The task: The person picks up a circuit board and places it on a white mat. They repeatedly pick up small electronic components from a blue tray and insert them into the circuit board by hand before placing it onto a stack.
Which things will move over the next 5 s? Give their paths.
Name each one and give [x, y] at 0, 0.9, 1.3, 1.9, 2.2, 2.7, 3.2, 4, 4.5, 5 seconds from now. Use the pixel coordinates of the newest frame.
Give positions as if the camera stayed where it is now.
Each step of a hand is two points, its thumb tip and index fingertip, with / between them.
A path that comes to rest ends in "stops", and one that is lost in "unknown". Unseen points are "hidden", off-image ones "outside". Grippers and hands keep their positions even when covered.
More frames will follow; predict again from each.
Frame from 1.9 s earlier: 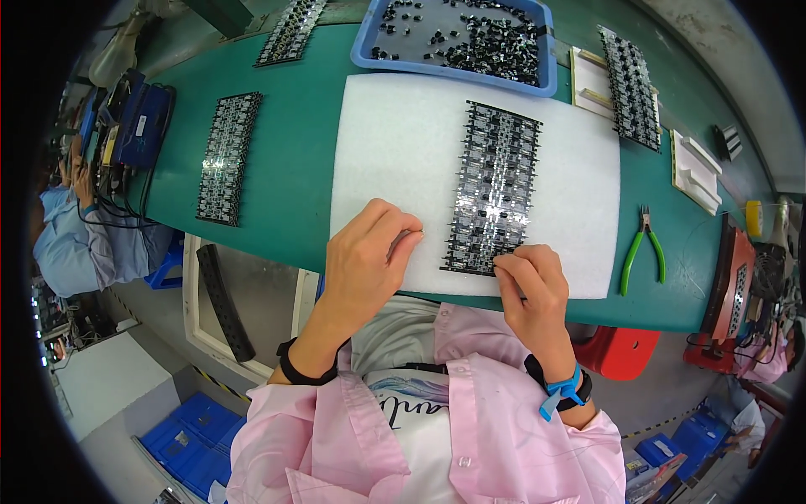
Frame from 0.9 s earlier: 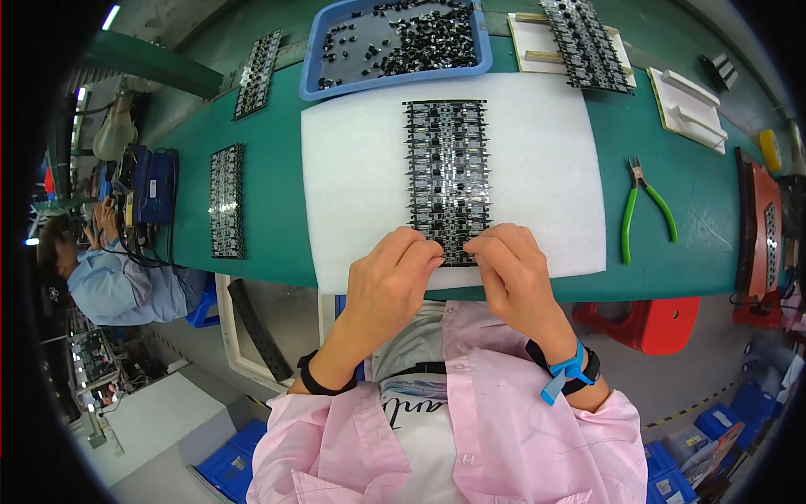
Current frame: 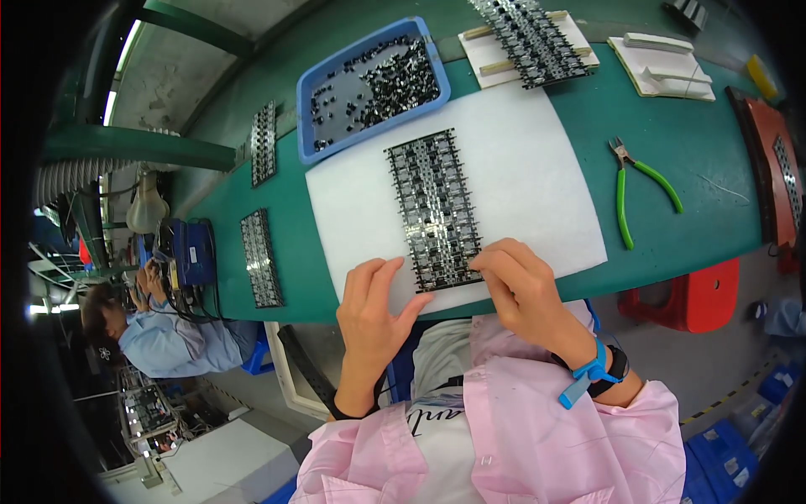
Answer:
long black circuit board panel: [435, 210] [447, 208] [524, 45] [530, 26] stops
long black circuit board panel: [261, 258] [261, 258] [261, 258] [261, 258] [261, 258] [261, 258] [269, 250] [421, 230] [433, 233] [423, 216]
left hand: [423, 289]/[403, 264] [444, 301]/[417, 273] [429, 295]/[411, 273] [424, 293]/[413, 277] [427, 295]/[417, 280] [405, 295]/[392, 279] [290, 257]/[248, 246] [432, 250]/[376, 200] [435, 312]/[426, 260] [447, 300]/[423, 284]
right hand: [494, 272]/[481, 265] [520, 268]/[512, 254] [605, 85]/[595, 77] [601, 58]/[597, 55] [598, 60]/[595, 60] [604, 61]/[603, 64] [562, 214]/[556, 215] [466, 267]/[451, 254] [508, 225]/[500, 222] [508, 219]/[503, 222]

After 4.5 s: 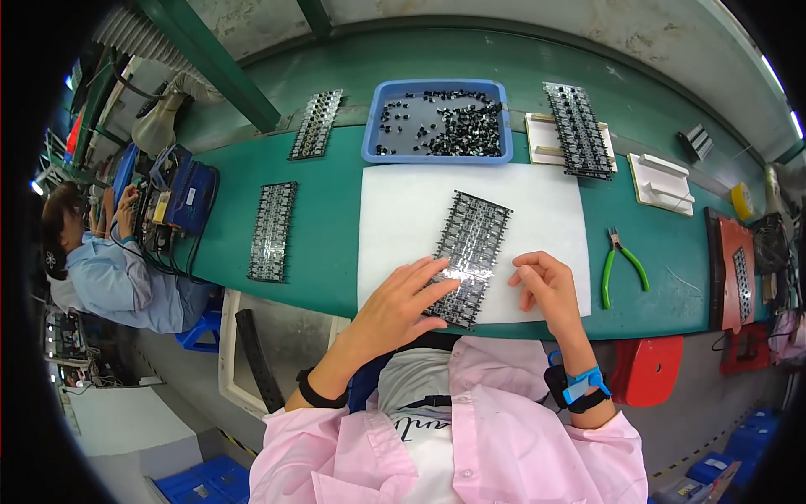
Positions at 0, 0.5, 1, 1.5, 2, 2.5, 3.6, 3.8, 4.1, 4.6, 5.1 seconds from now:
long black circuit board panel: [467, 258] [468, 241] [460, 241] stops
left hand: [442, 327]/[455, 279] [461, 317]/[450, 297] [458, 310]/[448, 289] [446, 312]/[443, 291] [397, 158]/[397, 140] [432, 129]/[430, 121] [434, 199]/[441, 202] [431, 203]/[436, 204] [428, 213]/[432, 211] [421, 207]/[421, 206] [415, 210]/[413, 208]
right hand: [523, 270]/[515, 267] [524, 265]/[517, 267] [526, 274]/[519, 277] [503, 164]/[504, 160] [442, 133]/[443, 128] [450, 106]/[451, 108] [488, 182]/[485, 180] [486, 182]/[483, 179] [477, 182]/[479, 179] [483, 183]/[483, 180] [476, 180]/[479, 180]

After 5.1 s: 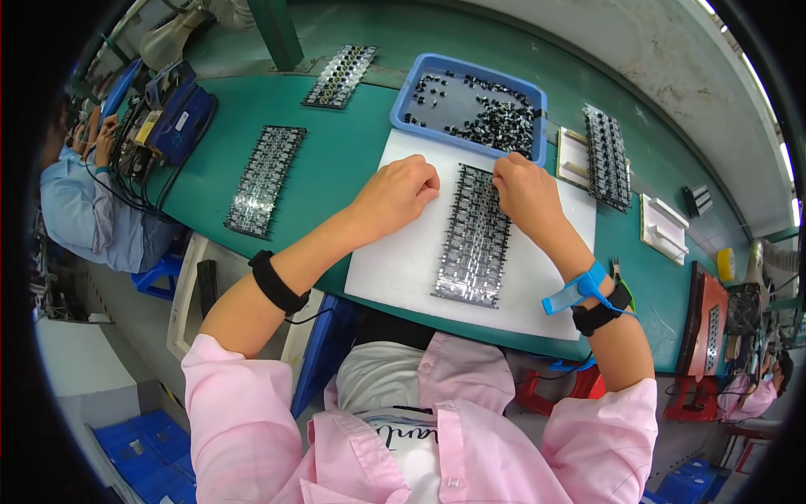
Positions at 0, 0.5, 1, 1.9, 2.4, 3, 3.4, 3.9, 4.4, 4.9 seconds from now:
small black electronic component: hidden hidden hidden hidden hidden hidden [508, 103] [522, 139] [516, 300] [498, 283]
left hand: [432, 192]/[430, 189] [453, 173]/[450, 169] [472, 174]/[469, 171] [470, 176]/[468, 174] [476, 174]/[476, 171] [478, 130]/[478, 121] [481, 111]/[480, 107] [487, 156]/[489, 156] [471, 184]/[474, 179] [471, 186]/[470, 179]
right hand: [501, 178]/[503, 179] [517, 266]/[516, 238] [467, 312]/[470, 277] [463, 317]/[466, 283] [472, 319]/[474, 286] [509, 132]/[508, 126] [510, 110]/[506, 105] [529, 138]/[524, 140] [518, 302]/[515, 296] [505, 292]/[499, 283]

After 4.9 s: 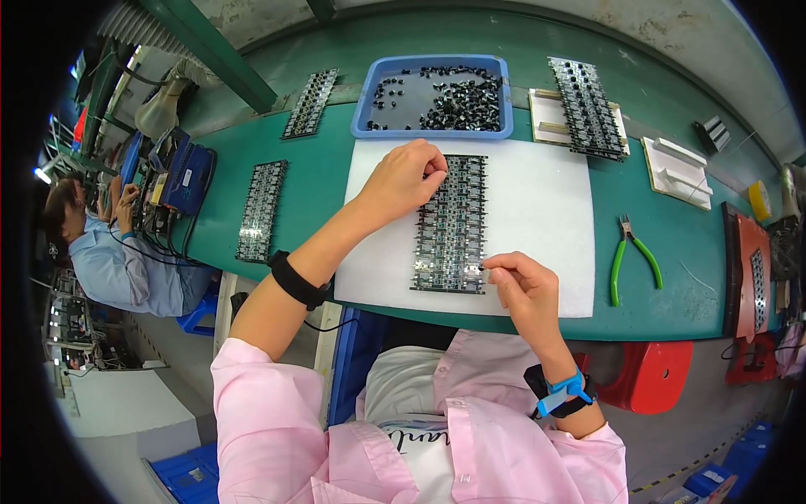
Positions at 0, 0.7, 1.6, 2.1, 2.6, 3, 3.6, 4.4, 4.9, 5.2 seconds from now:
small black electronic component: hidden hidden hidden hidden [415, 177] [404, 178] [404, 183] [404, 191] stops
small black electronic component: [482, 267] [487, 258] [476, 205] [470, 178] [474, 174] [469, 185] [468, 180] [446, 216] [477, 181] [474, 180]
left hand: [442, 175]/[440, 169] [437, 172]/[439, 168] [393, 111]/[395, 104] [415, 107]/[418, 99] [418, 182]/[418, 179] [406, 181]/[403, 180] [400, 180]/[404, 173] [405, 194]/[404, 189] [405, 191]/[399, 189] [408, 188]/[403, 183]
right hand: [491, 275]/[484, 267] [496, 273]/[487, 260] [523, 260]/[511, 252] [488, 179]/[471, 175] [483, 175]/[469, 173] [475, 189]/[464, 181] [471, 180]/[471, 178] [456, 213]/[461, 210] [486, 179]/[481, 177] [483, 178]/[478, 177]

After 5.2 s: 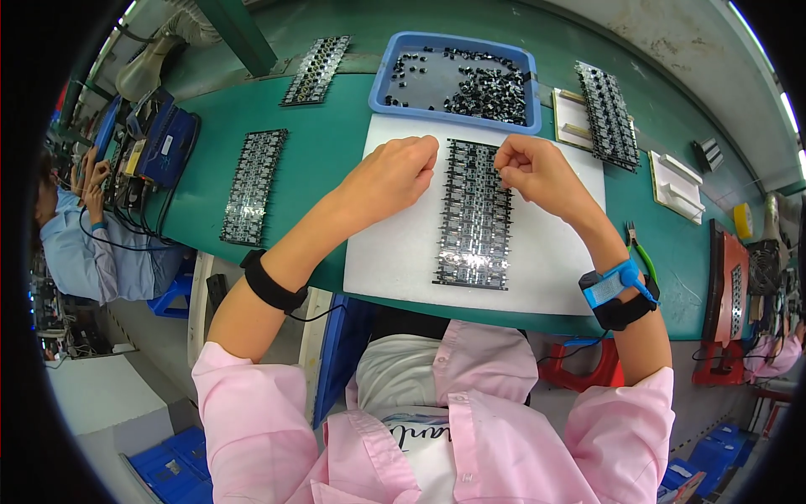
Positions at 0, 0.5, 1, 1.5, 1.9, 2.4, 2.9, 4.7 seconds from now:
small black electronic component: [497, 171] [485, 175] [492, 183] [494, 176] [513, 162] [489, 169] [500, 175] [492, 166]
left hand: [428, 172]/[422, 166] [434, 179]/[433, 170] [465, 249]/[471, 221] [447, 246]/[440, 237] [422, 193]/[425, 183] [428, 182]/[425, 183] [423, 181]/[420, 177] [421, 182]/[419, 178]
right hand: [507, 171]/[502, 170] [496, 174]/[489, 167] [502, 182]/[498, 180] [506, 175]/[502, 173] [523, 167]/[517, 167] [500, 171]/[498, 164] [509, 175]/[507, 171] [507, 168]/[506, 168]

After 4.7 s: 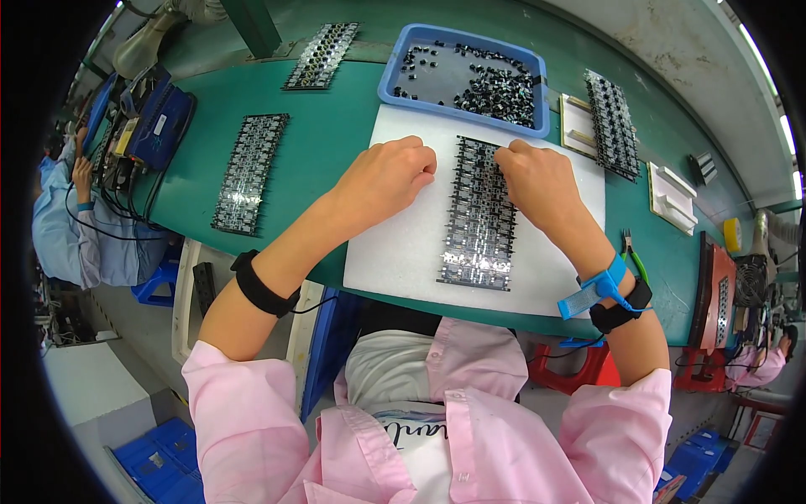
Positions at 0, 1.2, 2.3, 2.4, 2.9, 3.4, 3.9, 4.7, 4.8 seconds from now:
left hand: [426, 176]/[425, 173] [464, 170]/[464, 167] [464, 177]/[465, 172] [464, 177]/[465, 172] [453, 184]/[459, 179] [481, 133]/[471, 126] [502, 102]/[499, 98] [504, 88]/[499, 85] [501, 91]/[497, 87]
right hand: [512, 169]/[512, 168] [483, 284]/[487, 248] unknown

